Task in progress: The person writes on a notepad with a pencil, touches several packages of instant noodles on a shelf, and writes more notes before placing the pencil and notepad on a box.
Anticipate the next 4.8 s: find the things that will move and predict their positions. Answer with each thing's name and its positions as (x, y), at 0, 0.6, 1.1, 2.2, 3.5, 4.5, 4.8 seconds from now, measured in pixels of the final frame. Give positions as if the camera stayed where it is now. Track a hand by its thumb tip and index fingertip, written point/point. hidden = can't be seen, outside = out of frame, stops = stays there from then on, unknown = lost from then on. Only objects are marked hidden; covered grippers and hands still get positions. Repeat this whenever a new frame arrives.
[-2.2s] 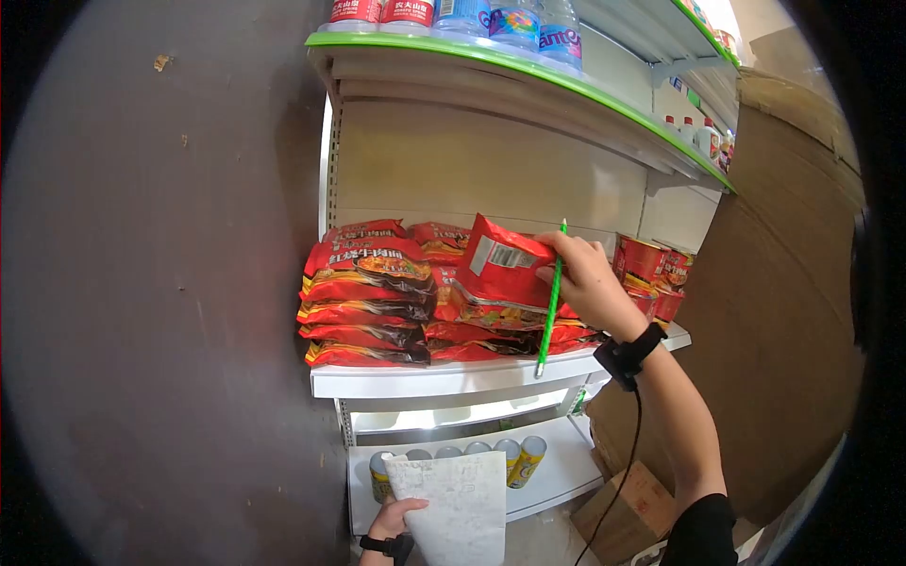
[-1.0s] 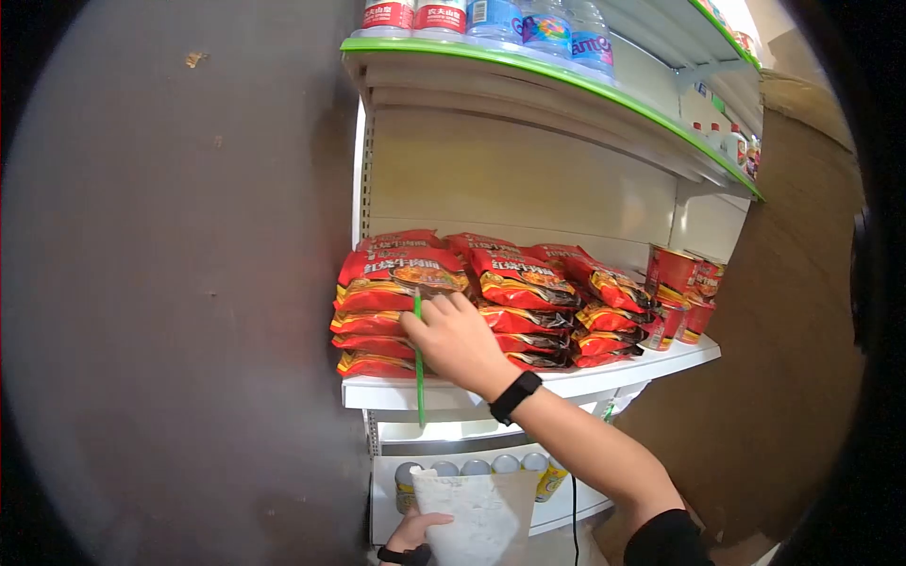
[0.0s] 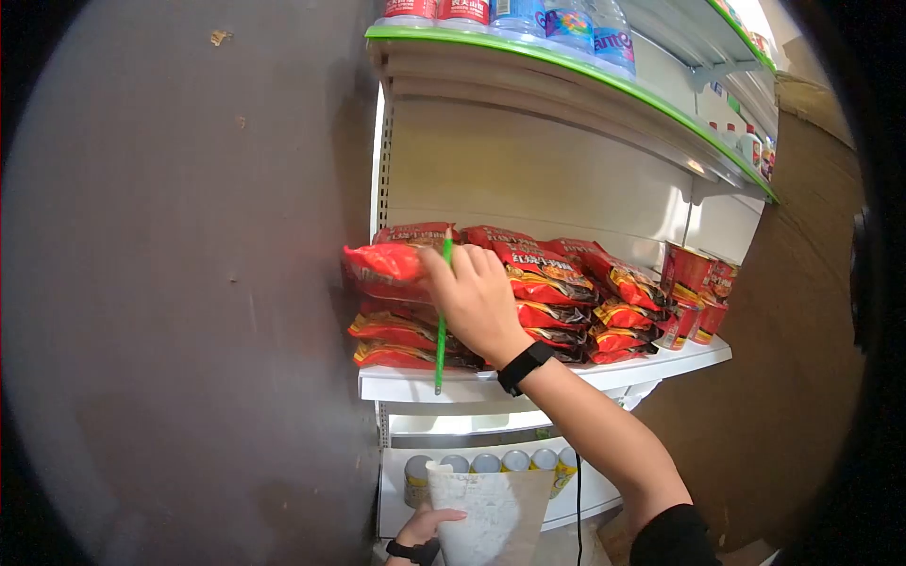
green pencil: (443, 311) (435, 307) (422, 323) (586, 511) (590, 524) (580, 533) (580, 532)
red instant noodle packet: (396, 265) (387, 269) (404, 265) (403, 310) stops
left hand: (461, 514)/(466, 491) (465, 515)/(467, 488) (465, 517)/(468, 492) (485, 508)/(488, 490) stops
right hand: (437, 277)/(435, 253) (425, 278)/(423, 254) (412, 310)/(418, 269) (553, 492)/(553, 485) (553, 500)/(561, 502) stops

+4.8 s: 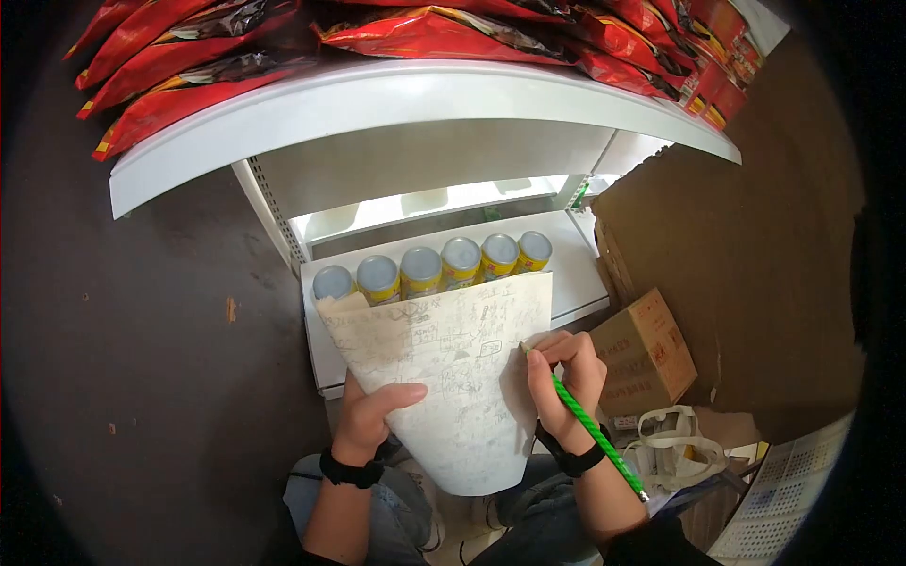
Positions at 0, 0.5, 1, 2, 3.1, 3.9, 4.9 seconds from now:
white paper notepad: (452, 379) (450, 378) (452, 381) (450, 381) (453, 381) (452, 380) (430, 359)
green pencil: (587, 424) (584, 426) (592, 429) (590, 431) (597, 427) (596, 425) (566, 386)
left hand: (414, 391)/(413, 331) (416, 392)/(415, 330) (417, 393)/(415, 329) (416, 393)/(412, 330) (417, 392)/(415, 329) (417, 391)/(415, 328) (393, 368)/(388, 317)
right hand: (530, 354)/(546, 361) (530, 350)/(545, 358) (536, 350)/(552, 361) (530, 354)/(547, 361) (535, 353)/(550, 361) (531, 354)/(547, 361) (545, 333)/(551, 314)

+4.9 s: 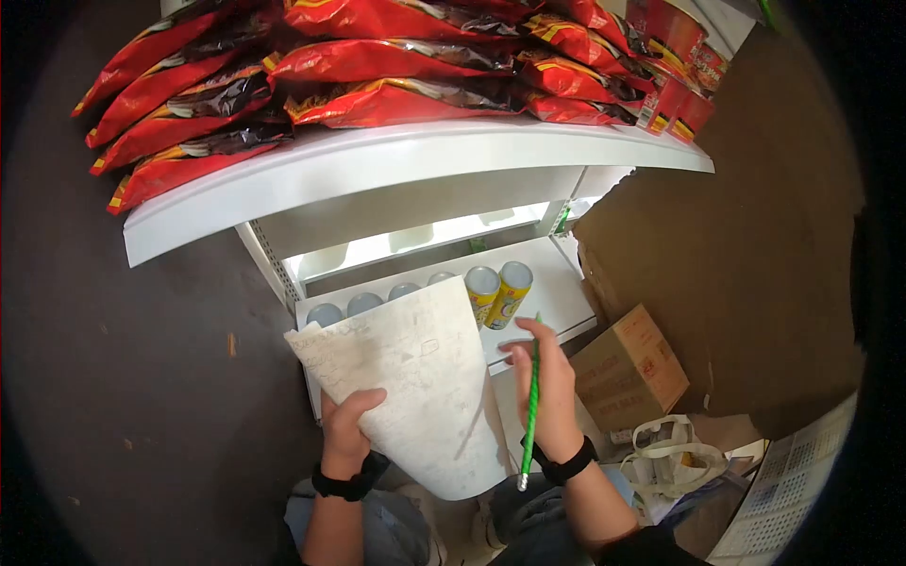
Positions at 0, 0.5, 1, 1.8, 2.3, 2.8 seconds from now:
white paper notepad: (411, 385) (425, 357) (687, 324) (656, 364) stops
green pencil: (532, 403) (572, 405) (677, 385) (659, 370) (674, 363) (674, 363)
left hand: (375, 393)/(371, 349) (352, 368)/(346, 341) (400, 382)/(404, 364) (421, 384)/(423, 375) (413, 330)/(406, 333) (590, 523)/(548, 518)
right hand: (513, 357)/(517, 340) (515, 387)/(513, 376) (688, 366)/(689, 356) (657, 383)/(676, 378) (661, 394)/(674, 387) (730, 474)/(718, 486)

